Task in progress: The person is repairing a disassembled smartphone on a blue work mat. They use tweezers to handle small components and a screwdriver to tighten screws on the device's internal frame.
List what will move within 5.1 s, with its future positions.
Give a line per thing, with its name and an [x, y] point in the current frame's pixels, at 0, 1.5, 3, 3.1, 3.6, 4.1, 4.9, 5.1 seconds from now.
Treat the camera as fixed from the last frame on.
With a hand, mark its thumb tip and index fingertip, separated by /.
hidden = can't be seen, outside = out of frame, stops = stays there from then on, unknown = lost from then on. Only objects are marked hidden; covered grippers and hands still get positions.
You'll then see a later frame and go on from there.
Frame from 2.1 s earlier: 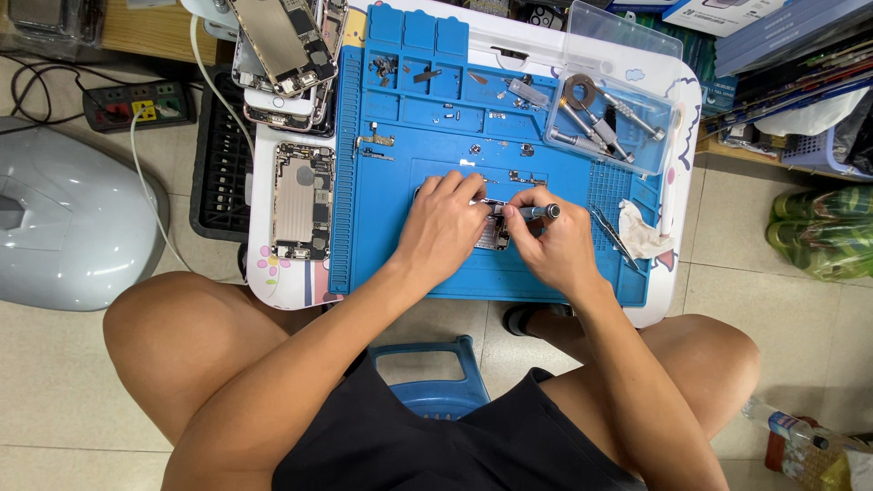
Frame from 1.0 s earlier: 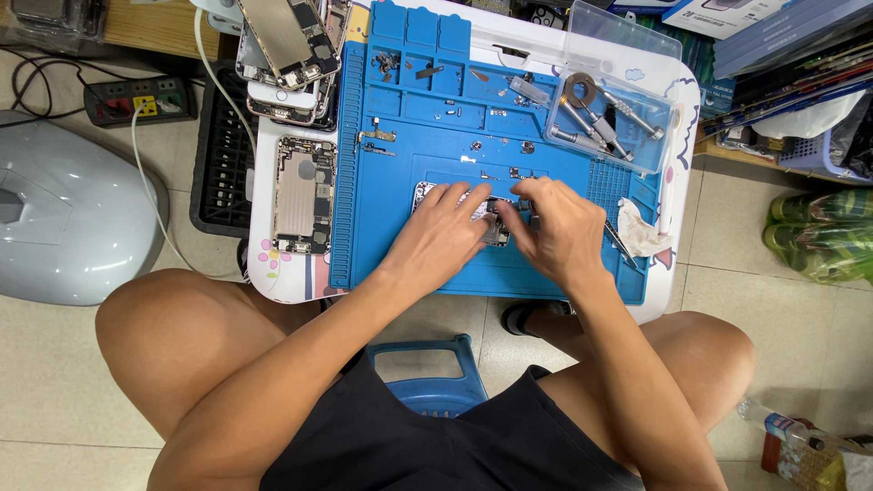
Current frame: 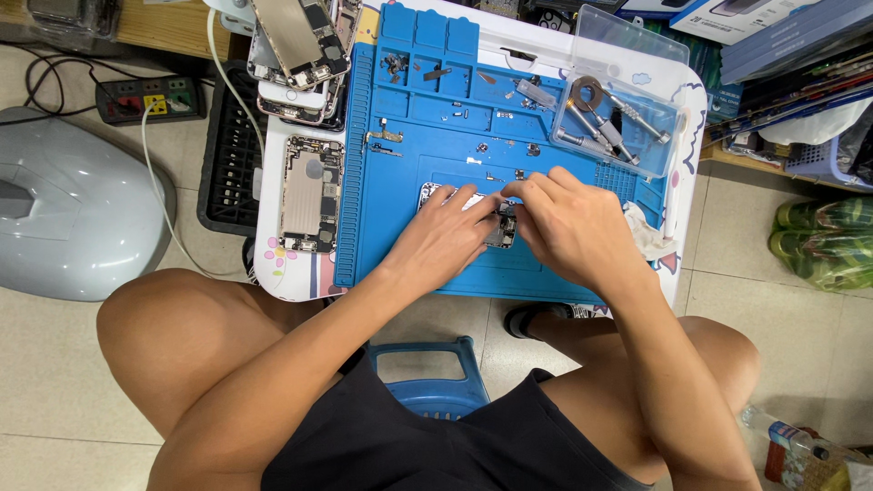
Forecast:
left hand: [481, 244]/[491, 221] [481, 245]/[492, 223] [489, 213]/[485, 214] stops

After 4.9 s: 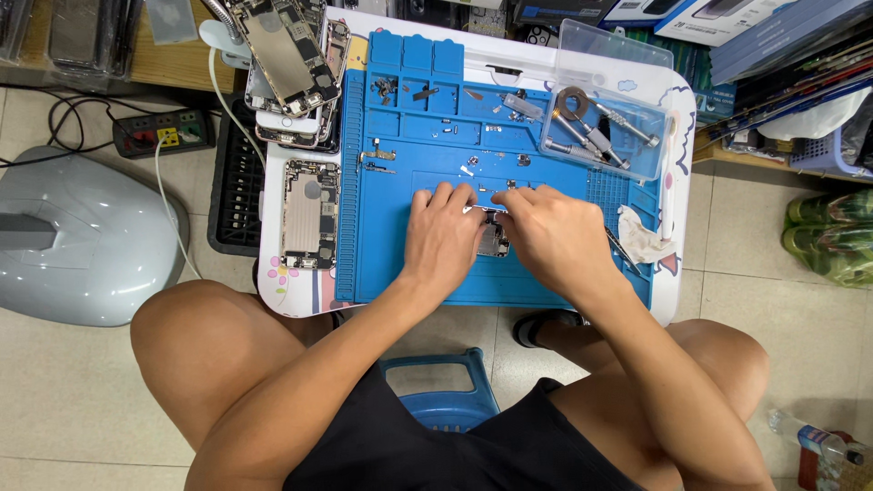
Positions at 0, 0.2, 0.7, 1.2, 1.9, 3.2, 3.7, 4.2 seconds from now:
light blue metal precision screwdriver: hidden hidden hidden hidden [641, 241] [618, 231] [599, 253] [570, 260]
left hand: [480, 227]/[478, 224] [479, 229]/[478, 224] [480, 227]/[488, 211] [482, 228]/[490, 217] [495, 231]/[506, 222] [475, 241]/[491, 227] stops
right hand: [506, 215]/[506, 204] [507, 213]/[506, 205] [515, 217]/[514, 200] [592, 217]/[590, 207] [623, 234]/[635, 233] [617, 213]/[590, 215] [581, 233]/[575, 231] [542, 264]/[554, 257]

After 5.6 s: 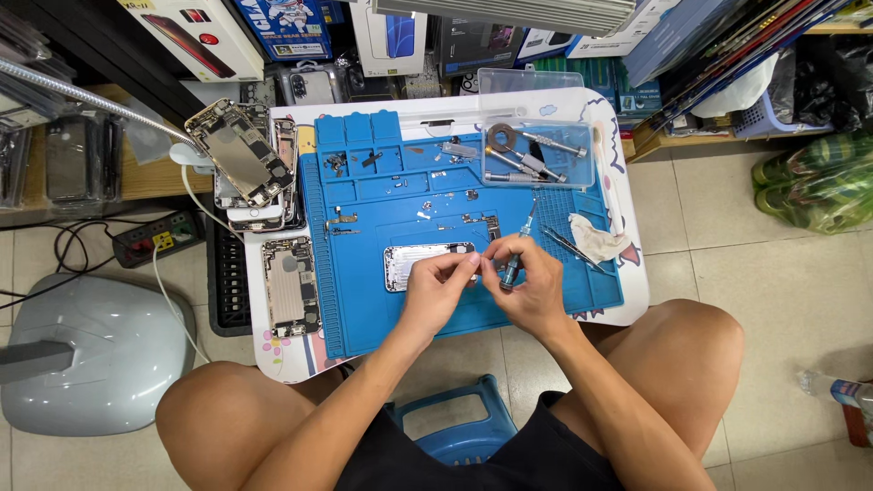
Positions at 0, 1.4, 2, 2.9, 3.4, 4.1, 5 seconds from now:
light blue metal precision screwdriver: [516, 258] [546, 222] [542, 235] [538, 239] [537, 237] [494, 219] [473, 233]
left hand: [479, 255]/[485, 253] [462, 235]/[468, 231] [481, 253]/[479, 244] [480, 253]/[480, 243] [481, 253]/[479, 232] [450, 272]/[449, 252] [446, 268]/[446, 259]
right hand: [481, 259]/[498, 263] [510, 222]/[519, 216] [514, 234]/[516, 234] [507, 240]/[510, 239] [506, 237]/[508, 237] [467, 213]/[473, 225] [452, 233]/[459, 239]

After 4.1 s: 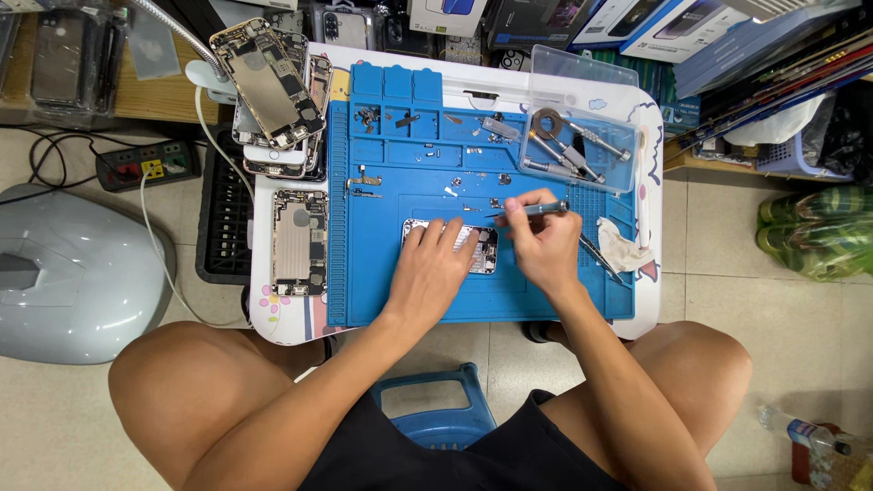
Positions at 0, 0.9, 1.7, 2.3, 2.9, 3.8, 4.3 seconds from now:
light blue metal precision screwdriver: [535, 210] [505, 221] [498, 222] [486, 222] hidden hidden hidden
right hand: [508, 199]/[510, 213] [483, 217]/[489, 225] [471, 221]/[478, 205] [489, 212]/[483, 210] [483, 213]/[483, 209] [485, 215]/[479, 209] [485, 214]/[488, 213]

